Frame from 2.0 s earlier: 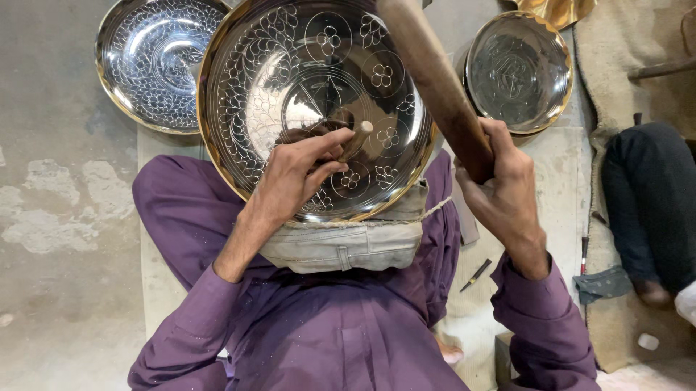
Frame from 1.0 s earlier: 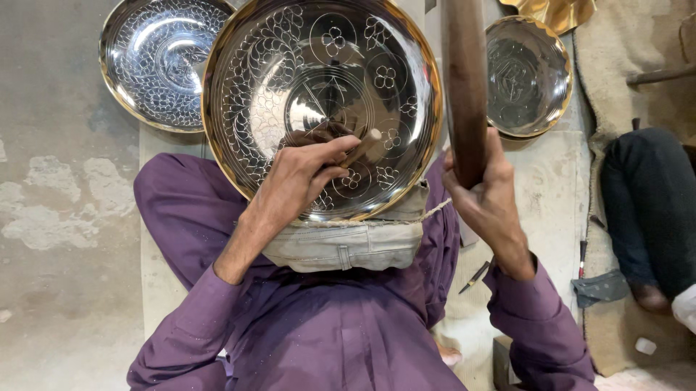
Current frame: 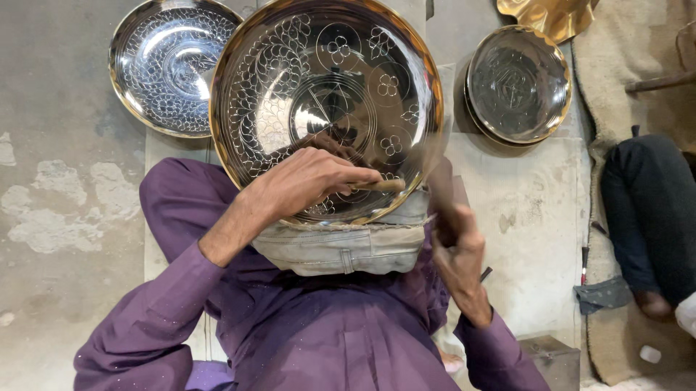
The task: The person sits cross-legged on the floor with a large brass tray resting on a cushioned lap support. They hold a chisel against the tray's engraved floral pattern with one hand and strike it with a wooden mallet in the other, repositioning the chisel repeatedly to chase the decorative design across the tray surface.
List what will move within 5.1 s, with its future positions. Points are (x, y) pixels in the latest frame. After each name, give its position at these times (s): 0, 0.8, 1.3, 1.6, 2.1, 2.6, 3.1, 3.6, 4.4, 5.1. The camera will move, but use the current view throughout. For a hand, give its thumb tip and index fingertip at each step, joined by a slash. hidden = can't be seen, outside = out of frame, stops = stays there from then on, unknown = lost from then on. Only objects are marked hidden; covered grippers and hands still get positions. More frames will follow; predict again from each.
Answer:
wooden mallet: (440, 185) (429, 109) (369, 109) (335, 92) (360, 108) (396, 122) (391, 132) (391, 128) (402, 148) (422, 174)
small chisel: (381, 186) (354, 153) (320, 152) (305, 156) (321, 151) (353, 152) (353, 156) (354, 154) (359, 167) (369, 180)
left hand: (351, 183)/(377, 174) (337, 178)/(347, 146) (323, 178)/(316, 143) (322, 179)/(305, 154) (333, 174)/(324, 142) (339, 176)/(346, 138) (341, 176)/(350, 144) (341, 178)/(346, 141) (343, 189)/(357, 154) (344, 193)/(368, 165)
right hand: (437, 228)/(445, 208) (456, 168)/(469, 135) (437, 134)/(408, 85) (419, 124)/(388, 73) (437, 144)/(417, 101) (451, 171)/(449, 130) (452, 166)/(441, 130) (450, 166)/(437, 128) (455, 182)/(452, 154) (449, 213)/(455, 191)

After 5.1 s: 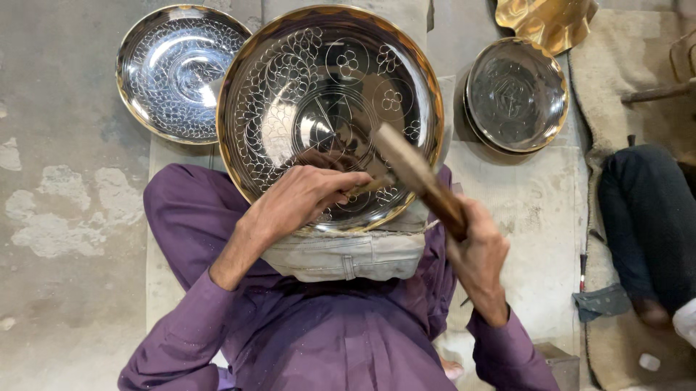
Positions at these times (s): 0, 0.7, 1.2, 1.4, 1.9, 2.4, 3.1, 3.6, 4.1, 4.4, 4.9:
wooden mallet: (422, 181) (392, 65) (319, 94) (318, 101) (390, 120) (391, 112) (386, 93) (394, 100) (386, 105) (397, 99) (412, 125)
small chisel: (370, 187) (322, 164) (305, 171) (304, 172) (339, 160) (341, 162) (342, 161) (344, 165) (341, 162) (342, 163) (354, 170)
left hand: (344, 200)/(368, 172) (331, 190)/(322, 156) (324, 192)/(305, 168) (324, 194)/(305, 171) (339, 186)/(335, 150) (335, 185)/(334, 148) (335, 185)/(335, 151) (337, 189)/(339, 154) (335, 188)/(336, 153) (337, 192)/(338, 156) (339, 196)/(349, 159)
right hand: (448, 220)/(454, 198) (423, 144)/(427, 79) (403, 144)/(368, 76) (412, 134)/(376, 78) (441, 161)/(428, 111) (440, 170)/(428, 111) (430, 160)/(425, 103) (443, 161)/(447, 108) (439, 154)/(436, 108) (428, 171)/(432, 118) (437, 193)/(440, 149)

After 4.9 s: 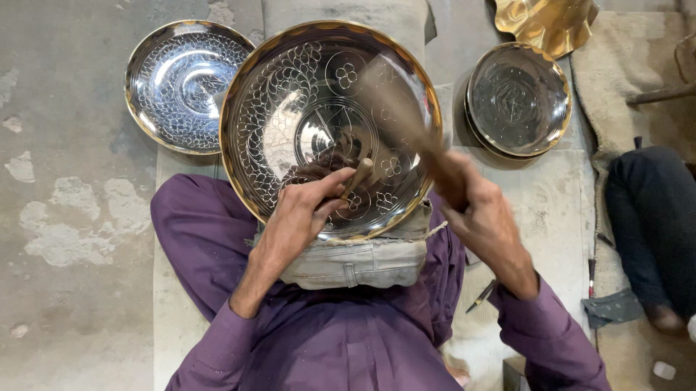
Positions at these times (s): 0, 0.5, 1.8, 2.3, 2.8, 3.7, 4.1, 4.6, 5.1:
wooden mallet: (413, 133) (436, 181) (411, 131) (405, 149) (387, 134) (397, 147) (365, 123) (388, 123) (408, 135)
small chisel: (357, 177) (358, 185) (332, 166) (334, 175) (329, 170) (330, 178) (331, 180) (339, 178) (349, 182)
left hand: (342, 203)/(352, 166) (345, 207)/(356, 170) (338, 193)/(330, 160) (334, 191)/(330, 160) (333, 195)/(328, 165) (335, 200)/(323, 168) (336, 204)/(328, 174) (338, 206)/(331, 173) (343, 212)/(342, 175)
right hand: (440, 199)/(441, 155) (460, 219)/(470, 191) (419, 216)/(433, 177) (436, 162)/(413, 127) (428, 149)/(406, 109) (427, 156)/(388, 123) (429, 169)/(412, 112) (437, 182)/(431, 121) (441, 195)/(440, 141)

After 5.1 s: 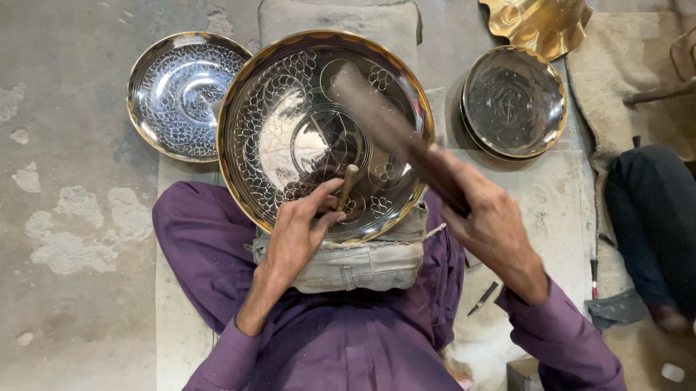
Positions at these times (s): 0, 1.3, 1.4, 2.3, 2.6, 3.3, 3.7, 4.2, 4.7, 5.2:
wooden mallet: (402, 139) (442, 250) (483, 244) (455, 156) (404, 160) (359, 122) (420, 154) (380, 125) (384, 112) (399, 140)
small chisel: (347, 186) (360, 200) (326, 179) (352, 185) (338, 180) (311, 187) (328, 180) (330, 179) (334, 179) (339, 184)
left hand: (341, 216)/(339, 179) (329, 209)/(362, 196) (322, 204)/(325, 168) (339, 211)/(349, 173) (334, 209)/(335, 177) (329, 210)/(308, 181) (334, 206)/(326, 174) (333, 205)/(325, 172) (335, 207)/(328, 174) (338, 210)/(333, 177)
right hand: (437, 197)/(434, 144) (446, 293)/(456, 252) (446, 281)/(467, 255) (459, 208)/(480, 165) (442, 193)/(432, 151) (432, 169)/(407, 113) (451, 172)/(425, 131) (444, 157)/(427, 110) (439, 160)/(428, 111) (460, 181)/(441, 130)

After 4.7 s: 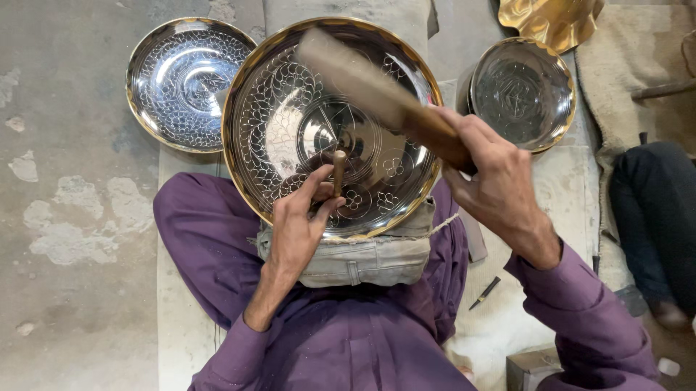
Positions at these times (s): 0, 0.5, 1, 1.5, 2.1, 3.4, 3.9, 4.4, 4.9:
wooden mallet: (391, 104) (406, 134) (427, 169) (425, 193) (462, 216) (414, 156) (417, 164) (431, 184) (437, 198)
small chisel: (338, 173) (343, 178) (344, 182) (365, 195) (370, 198) (311, 191) (356, 182) (356, 186) (371, 196)
left hand: (339, 201)/(332, 168) (342, 204)/(338, 170) (341, 203)/(341, 170) (352, 214)/(372, 177) (343, 213)/(371, 181) (329, 207)/(303, 179) (347, 212)/(353, 174) (347, 212)/(353, 174) (352, 221)/(371, 183)
right hand: (447, 155)/(438, 104) (467, 177)/(450, 124) (462, 186)/(440, 148) (467, 224)/(458, 193) (454, 240)/(474, 207) (437, 153)/(393, 135) (460, 208)/(454, 158) (463, 212)/(451, 169) (464, 229)/(470, 195)

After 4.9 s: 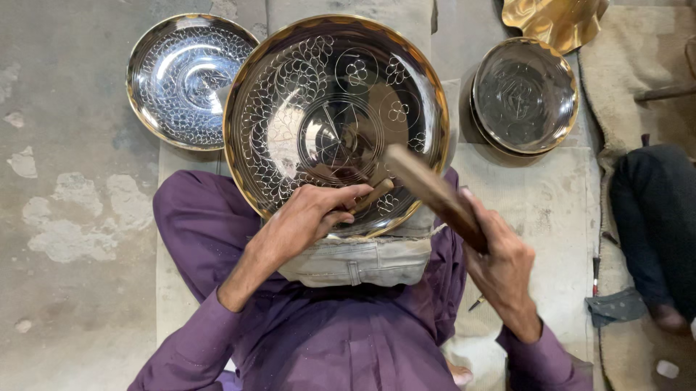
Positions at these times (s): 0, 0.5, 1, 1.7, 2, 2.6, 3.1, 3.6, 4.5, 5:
wooden mallet: (438, 199) (473, 256) (466, 220) (444, 185) (432, 155) (494, 176) (429, 113) (436, 134) (399, 107) (439, 130)
small chisel: (372, 195) (380, 225) (363, 192) (351, 185) (331, 181) (308, 153) (339, 147) (328, 156) (329, 152) (361, 150)
left hand: (353, 220)/(372, 183) (348, 227)/(383, 212) (345, 221)/(360, 184) (340, 212)/(344, 175) (338, 209)/(327, 174) (323, 177)/(307, 144) (341, 172)/(333, 138) (338, 173)/(323, 143) (339, 171)/(324, 142) (348, 176)/(356, 140)
right hand: (466, 229)/(471, 196) (454, 275)/(477, 250) (453, 257)/(470, 218) (470, 209)/(450, 166) (462, 169)/(432, 133) (398, 231)/(410, 209) (459, 172)/(471, 119) (461, 136)/(418, 110) (463, 144)/(449, 88) (491, 176)/(477, 122)

